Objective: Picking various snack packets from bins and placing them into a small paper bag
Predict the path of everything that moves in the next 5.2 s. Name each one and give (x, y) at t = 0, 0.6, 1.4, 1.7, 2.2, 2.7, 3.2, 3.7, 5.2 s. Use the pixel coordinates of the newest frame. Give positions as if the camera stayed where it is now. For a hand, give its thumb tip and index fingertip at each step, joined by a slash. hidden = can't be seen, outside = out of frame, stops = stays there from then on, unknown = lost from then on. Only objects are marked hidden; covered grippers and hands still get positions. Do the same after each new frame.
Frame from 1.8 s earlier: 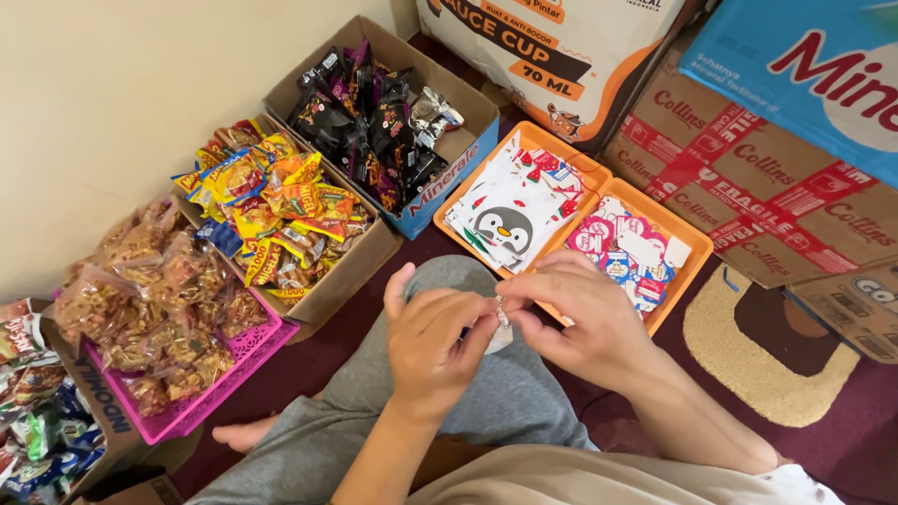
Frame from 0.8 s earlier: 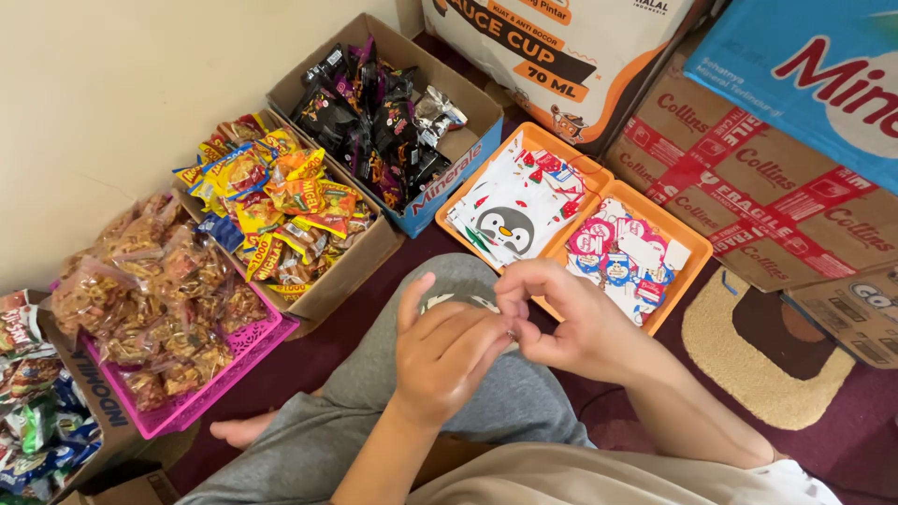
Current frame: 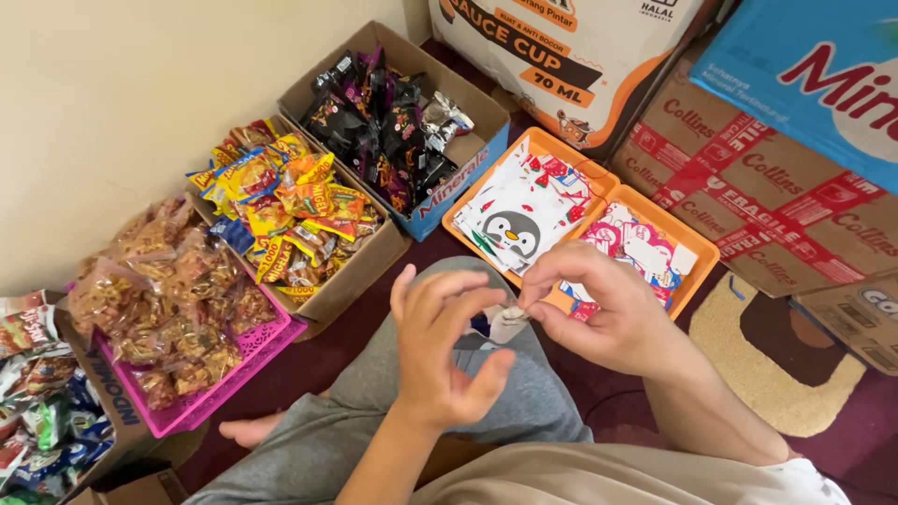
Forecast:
filled penguin-print gift bag: (498, 324) (490, 308) (463, 309) (466, 304) (469, 297) (479, 298) (491, 298) (487, 300) (467, 302)
left hand: (512, 347)/(503, 307) (487, 312)/(481, 307) (480, 334)/(399, 245) (435, 304)/(447, 282) (424, 280)/(450, 266) (471, 276)/(439, 232) (496, 296)/(491, 284) (491, 292)/(493, 269) (447, 305)/(426, 251)
right hand: (530, 307)/(526, 281) (529, 274)/(534, 267) (506, 286)/(509, 286) (506, 283)/(500, 275) (489, 262)/(484, 255) (480, 276)/(472, 276) (490, 262)/(505, 242) (497, 292)/(489, 284) (510, 333)/(504, 326)

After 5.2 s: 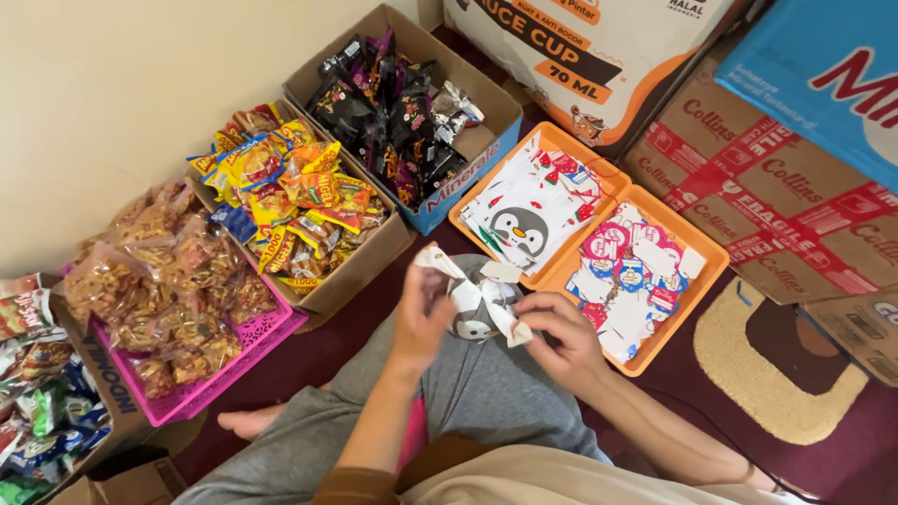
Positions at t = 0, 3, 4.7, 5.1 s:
left hand: (459, 307)/(436, 249) outside unknown
right hand: (520, 335)/(514, 328) (404, 297)/(395, 266) (526, 253)/(524, 249) (532, 240)/(537, 236)

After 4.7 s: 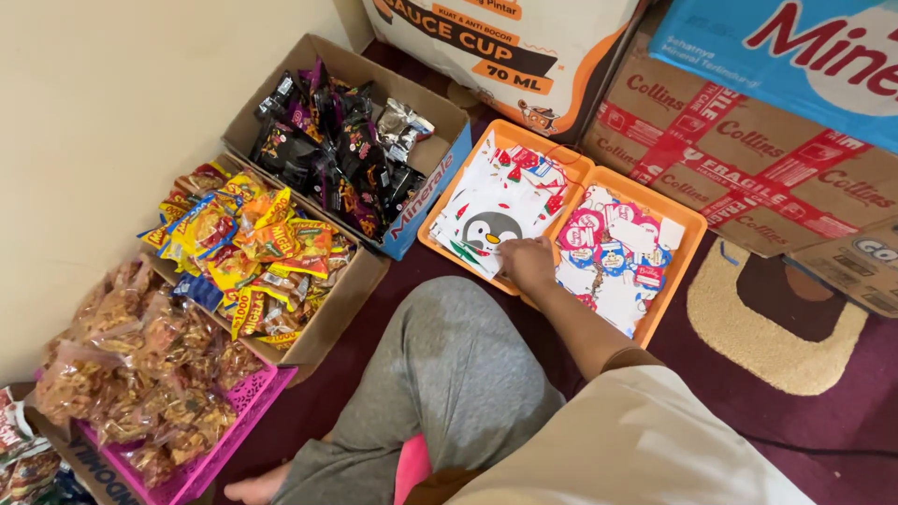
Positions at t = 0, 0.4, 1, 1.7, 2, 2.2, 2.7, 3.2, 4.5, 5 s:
white penguin-print bag with long ears: (497, 217) (495, 211) (413, 266) (312, 468) (307, 500) outside outside outside outside outside
right hand: (505, 256)/(502, 252) (507, 244)/(510, 238) (445, 284)/(459, 288) (340, 442)/(318, 374) (317, 470)/(289, 392) (307, 485)/(275, 400) outside outside outside outside

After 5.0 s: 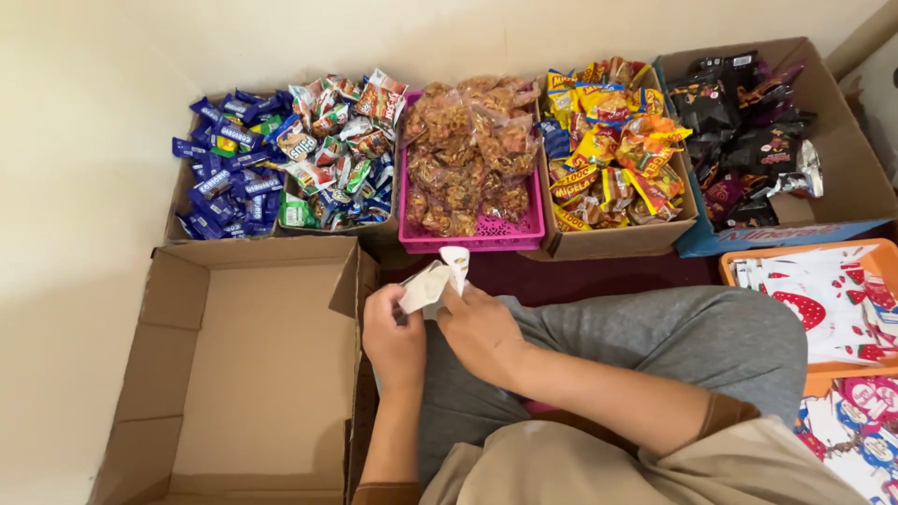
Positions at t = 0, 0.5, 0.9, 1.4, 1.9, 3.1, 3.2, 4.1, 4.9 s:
white penguin-print bag with long ears: (428, 290) (413, 286) (414, 285) (412, 295) (412, 293) (405, 289) (406, 290) (431, 294) (424, 268)
clear packet of brown snacks: hidden hidden hidden hidden (515, 141) (436, 272) (439, 275) hidden hidden
left hand: (409, 303)/(404, 292) (427, 290)/(379, 277) (403, 279)/(377, 287) (396, 284)/(387, 294) (399, 279)/(386, 283) (411, 285)/(403, 290) (399, 287)/(401, 294) (439, 301)/(435, 271) (371, 256)/(391, 246)
right hand: (441, 321)/(448, 321) (447, 318)/(440, 298) (454, 331)/(441, 295) (517, 209)/(511, 200) (501, 151)/(518, 152) (439, 289)/(441, 268) (444, 286)/(443, 268) (426, 294)/(420, 273) (423, 281)/(430, 267)

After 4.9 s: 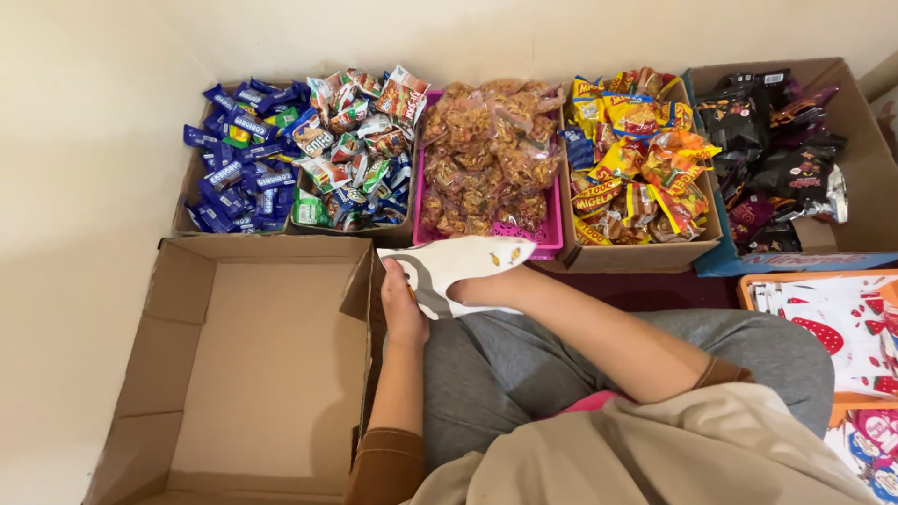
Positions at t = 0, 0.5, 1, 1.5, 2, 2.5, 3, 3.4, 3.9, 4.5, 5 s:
white penguin-print bag with long ears: (442, 276) (395, 275) (380, 287) (403, 285) (403, 274) (387, 279) (384, 291) (398, 318) (384, 319) (380, 300) (377, 313)
clear packet of brown snacks: hidden (402, 288) (373, 294) (390, 288) (399, 278) hidden hidden hidden hidden hidden hidden
green and white snack packet: (375, 175) (375, 175) (375, 175) (386, 169) (391, 225) (384, 256) (379, 267) (382, 290) (401, 302) (396, 302) (393, 302)
left hand: (389, 261)/(408, 251) (343, 265)/(385, 245) (331, 286)/(364, 264) (345, 273)/(383, 257) (336, 262)/(375, 243) (338, 267)/(370, 250) (413, 317)/(319, 312) (384, 313)/(356, 300) (392, 323)/(391, 318) (408, 349)/(383, 351) (399, 331)/(411, 315)
right hand: (441, 290)/(448, 276) (415, 286)/(399, 282) (400, 201)/(399, 188) (396, 179)/(392, 169) (406, 234)/(397, 231) (416, 283)/(412, 279) (419, 272)/(403, 274) (417, 289)/(403, 298) (419, 311)/(431, 314) (417, 302)/(411, 302) (410, 309)/(408, 310)

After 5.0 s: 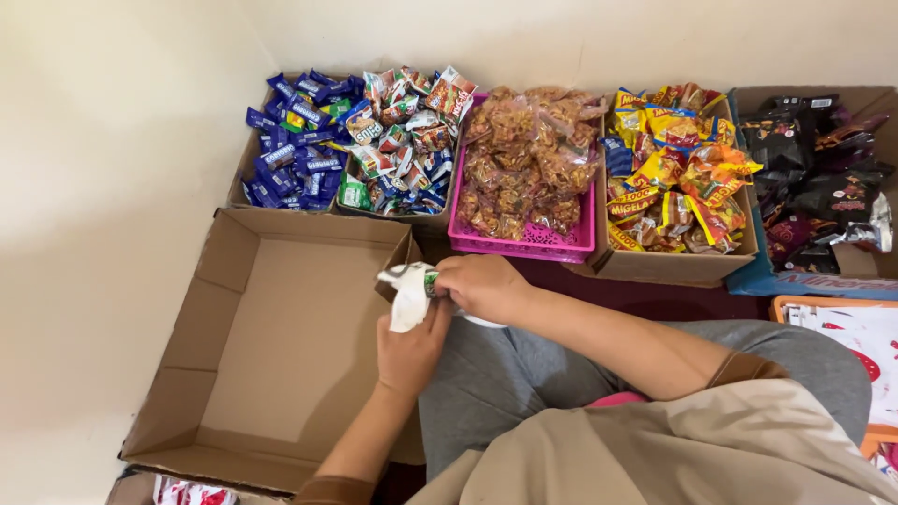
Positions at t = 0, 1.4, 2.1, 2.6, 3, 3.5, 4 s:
white penguin-print bag with long ears: (415, 292) (437, 287) (437, 271) (439, 290) (436, 302) (434, 281) (418, 293)
left hand: (435, 310)/(449, 296) (428, 283)/(421, 283) (437, 283)/(415, 263) (422, 292)/(407, 292) (416, 288)/(414, 279) (424, 300)/(397, 262) (321, 296)/(318, 271)
right hand: (446, 292)/(444, 293) (445, 285)/(456, 295) (457, 264)/(461, 274) (451, 280)/(442, 268) (429, 297)/(421, 277) (445, 269)/(443, 246) (439, 279)/(432, 269)

